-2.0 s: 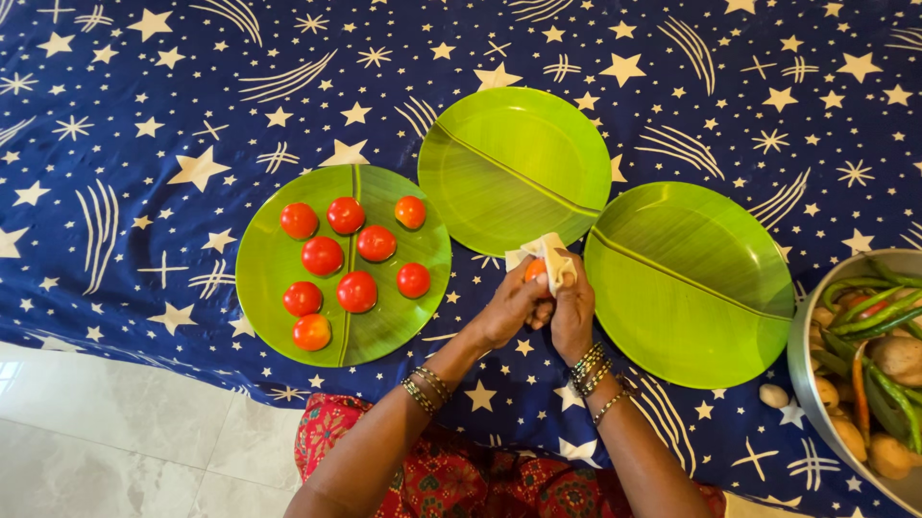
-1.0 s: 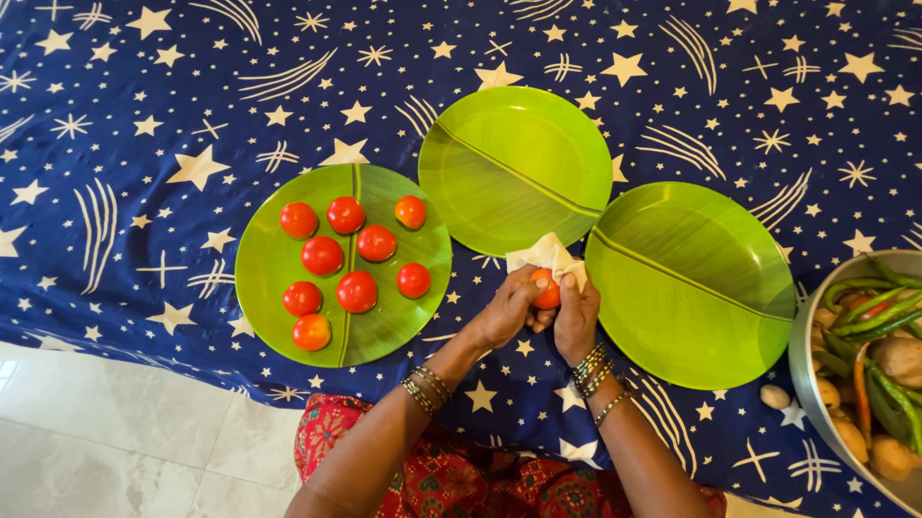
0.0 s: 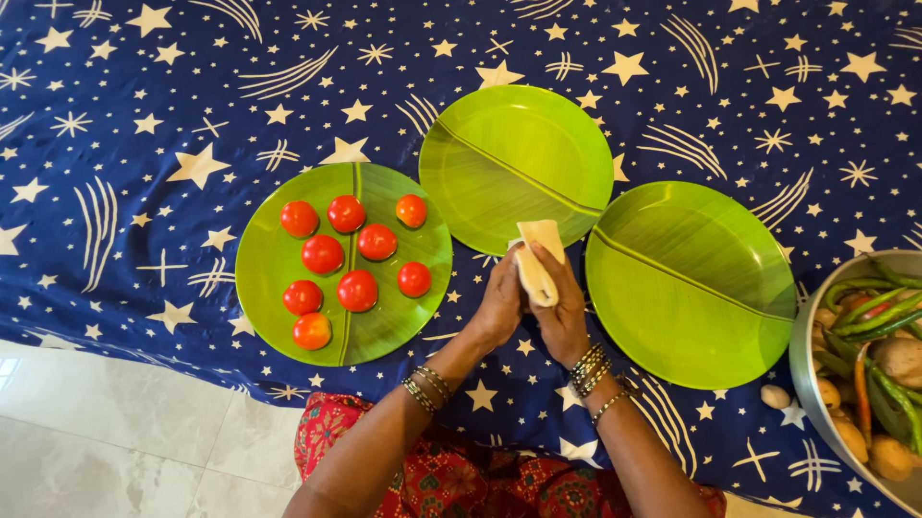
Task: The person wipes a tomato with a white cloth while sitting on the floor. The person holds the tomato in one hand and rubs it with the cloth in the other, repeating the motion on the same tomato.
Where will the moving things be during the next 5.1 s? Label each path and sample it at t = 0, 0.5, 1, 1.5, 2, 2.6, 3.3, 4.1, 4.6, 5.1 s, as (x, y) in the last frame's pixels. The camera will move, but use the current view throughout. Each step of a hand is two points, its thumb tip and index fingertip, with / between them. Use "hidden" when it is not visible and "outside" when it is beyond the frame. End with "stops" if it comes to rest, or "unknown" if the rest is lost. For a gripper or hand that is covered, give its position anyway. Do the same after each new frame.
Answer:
left hand: (516, 256)/(538, 248) (508, 246)/(533, 239) (517, 255)/(538, 248) (545, 274)/(555, 267) (541, 272)/(560, 269) (550, 276)/(557, 259) (530, 257)/(553, 274) (534, 260)/(553, 251) (546, 273)/(559, 260) (543, 276)/(563, 258)
right hand: (534, 296)/(540, 250) (540, 309)/(524, 255) (529, 287)/(537, 252) (562, 275)/(543, 264) (568, 272)/(550, 263) (565, 273)/(548, 264) (564, 271)/(544, 259) (545, 282)/(545, 252) (567, 274)/(554, 255) (580, 270)/(558, 255)

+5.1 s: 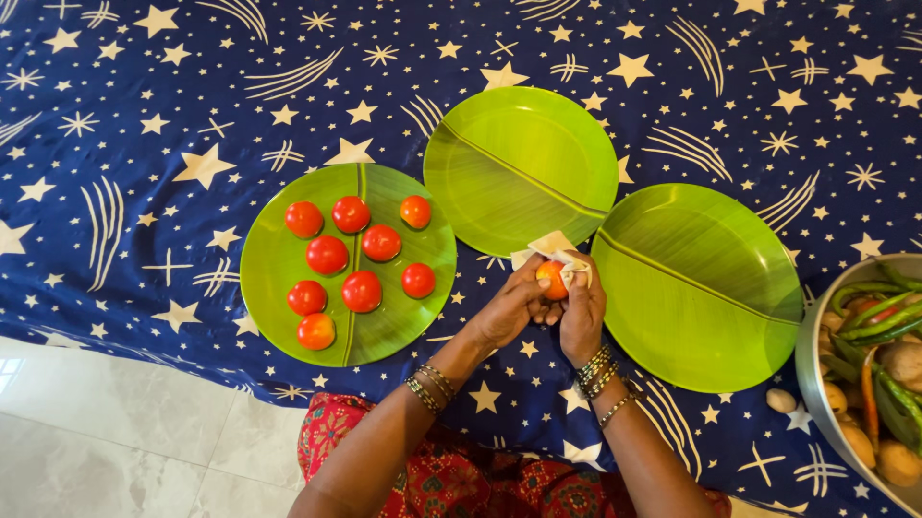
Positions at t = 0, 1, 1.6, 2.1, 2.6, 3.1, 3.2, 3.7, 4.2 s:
red tomato: (552, 279) (549, 281) (545, 287) (549, 285) (547, 277) (543, 282) (550, 279) (543, 264) (528, 279)
left hand: (546, 277)/(566, 260) (541, 266)/(563, 259) (549, 280)/(560, 270) (546, 281)/(566, 269) (540, 260)/(564, 254) (531, 255)/(552, 265) (547, 269)/(563, 261) (535, 262)/(560, 251) (518, 256)/(546, 272)
right hand: (583, 272)/(561, 257) (573, 272)/(555, 255) (564, 284)/(552, 270) (568, 275)/(558, 262) (558, 281)/(561, 257) (550, 279)/(544, 264) (571, 279)/(557, 267) (548, 280)/(565, 261) (530, 291)/(545, 263)

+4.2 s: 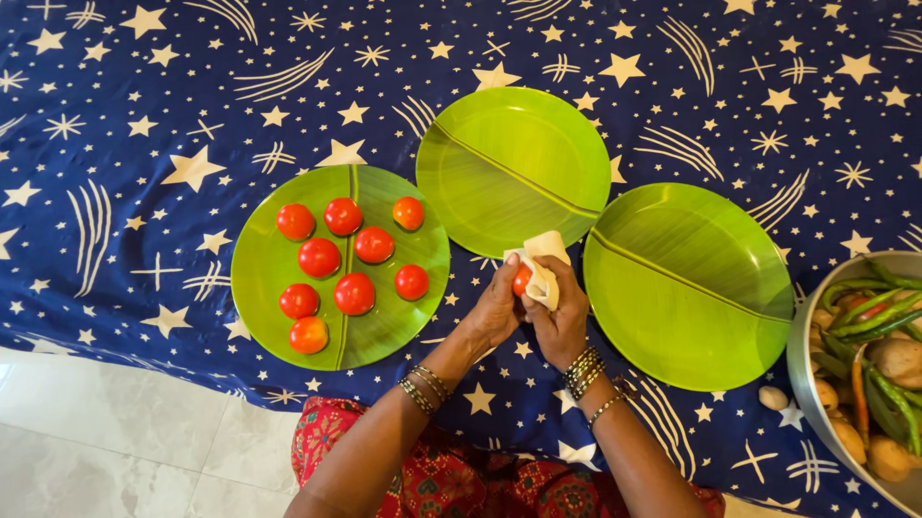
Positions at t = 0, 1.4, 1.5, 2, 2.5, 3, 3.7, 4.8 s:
white cloth: (542, 265) (542, 272) (550, 271) (538, 270) (541, 268) (555, 271) (537, 269) (530, 281)
left hand: (512, 256)/(541, 272) (536, 279)/(543, 255) (537, 285)/(549, 265) (528, 261)/(537, 241) (527, 263)/(540, 245) (522, 255)/(551, 271) (528, 266)/(540, 247) (515, 263)/(540, 267)
right hand: (525, 291)/(540, 263) (532, 293)/(525, 273) (545, 290)/(538, 271) (521, 289)/(519, 265) (523, 286)/(523, 262) (550, 287)/(545, 261) (519, 286)/(526, 255) (516, 289)/(529, 258)

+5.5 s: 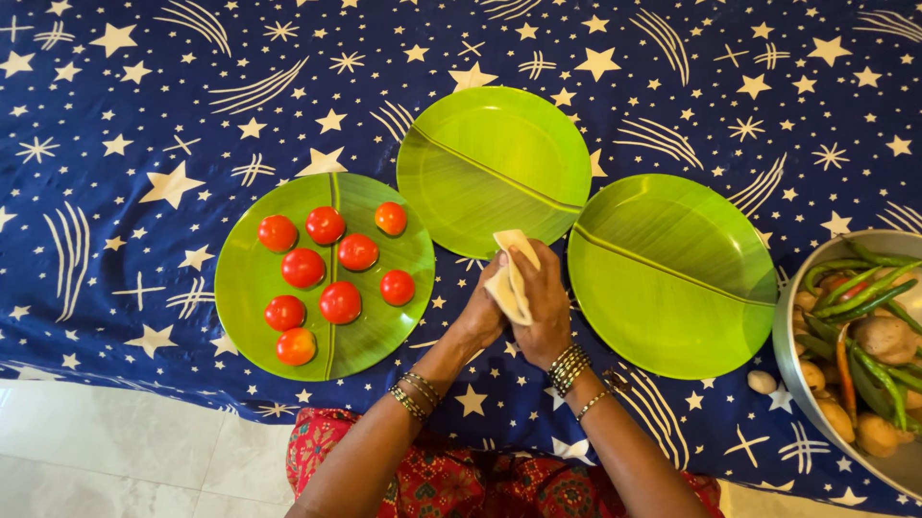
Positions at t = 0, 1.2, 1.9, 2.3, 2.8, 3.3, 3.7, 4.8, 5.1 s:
white cloth: (511, 273) (518, 275) (530, 279) (515, 274) (528, 272) (546, 270) (544, 270) (537, 263) (526, 266)
left hand: (499, 256)/(523, 253) (495, 257)/(524, 256) (504, 253)/(533, 275) (508, 256)/(525, 241) (516, 265)/(537, 255) (529, 276)/(536, 249) (527, 272)/(541, 244) (516, 260)/(539, 250) (508, 256)/(532, 253)
right hand: (504, 289)/(517, 249) (505, 283)/(515, 250) (519, 287)/(521, 251) (511, 287)/(514, 250) (522, 281)/(532, 244) (543, 277)/(532, 253) (538, 271)/(533, 247) (538, 273)/(535, 246) (519, 279)/(528, 247)

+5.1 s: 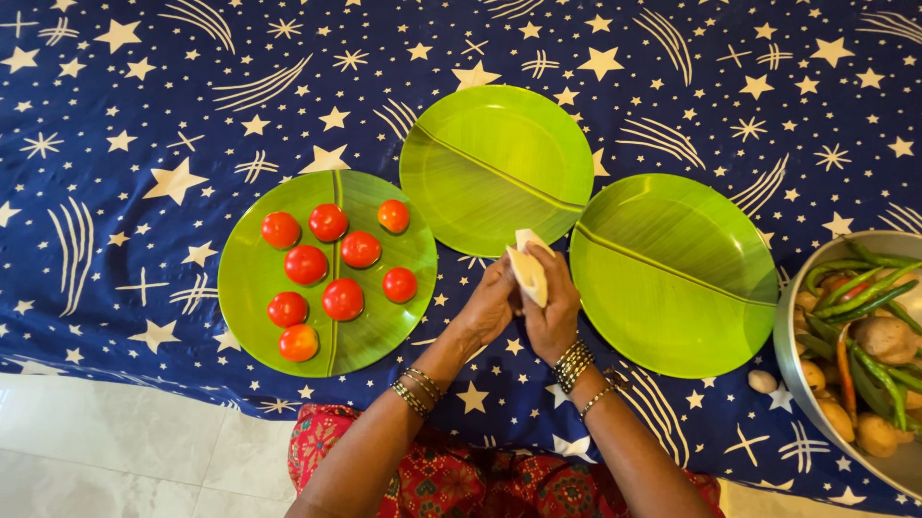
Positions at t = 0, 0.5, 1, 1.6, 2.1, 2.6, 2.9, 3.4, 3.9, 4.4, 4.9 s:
left hand: (511, 256)/(534, 253) (514, 260)/(535, 252) (520, 268)/(538, 256) (519, 266)/(538, 256) (522, 266)/(539, 255) (518, 263)/(538, 255) (518, 265)/(538, 254) (527, 268)/(544, 244) (522, 262)/(540, 248) (499, 252)/(531, 246) (499, 251)/(531, 244)
right hand: (522, 279)/(530, 247) (522, 278)/(534, 248) (532, 274)/(535, 247) (529, 275)/(533, 248) (528, 274)/(535, 247) (528, 274)/(534, 248) (528, 273)/(536, 247) (542, 301)/(528, 261) (532, 280)/(531, 256) (521, 283)/(513, 261) (517, 283)/(511, 259)

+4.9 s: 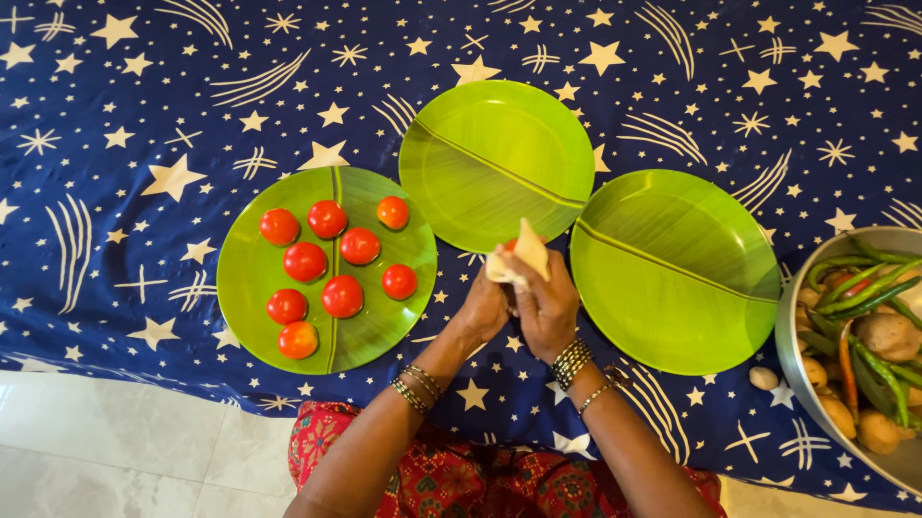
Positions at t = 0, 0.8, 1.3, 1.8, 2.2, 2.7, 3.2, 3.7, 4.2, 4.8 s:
white cloth: (520, 258) (537, 275) (521, 260) (520, 259) (528, 258) (540, 263) (534, 268) (528, 269) stops
left hand: (498, 248)/(531, 240) (532, 265)/(553, 255) (499, 248)/(524, 236) (501, 245)/(522, 235) (520, 258)/(528, 248) (531, 274)/(543, 253) (530, 274)/(543, 268) (526, 271)/(538, 266) (516, 269)/(520, 246) (519, 257)/(528, 241)
right hand: (517, 281)/(510, 256) (555, 270)/(531, 254) (510, 281)/(506, 252) (516, 278)/(510, 258) (529, 276)/(526, 250) (539, 274)/(530, 249) (535, 283)/(529, 255) (526, 281)/(522, 255) (518, 280)/(521, 247) (518, 282)/(511, 257)

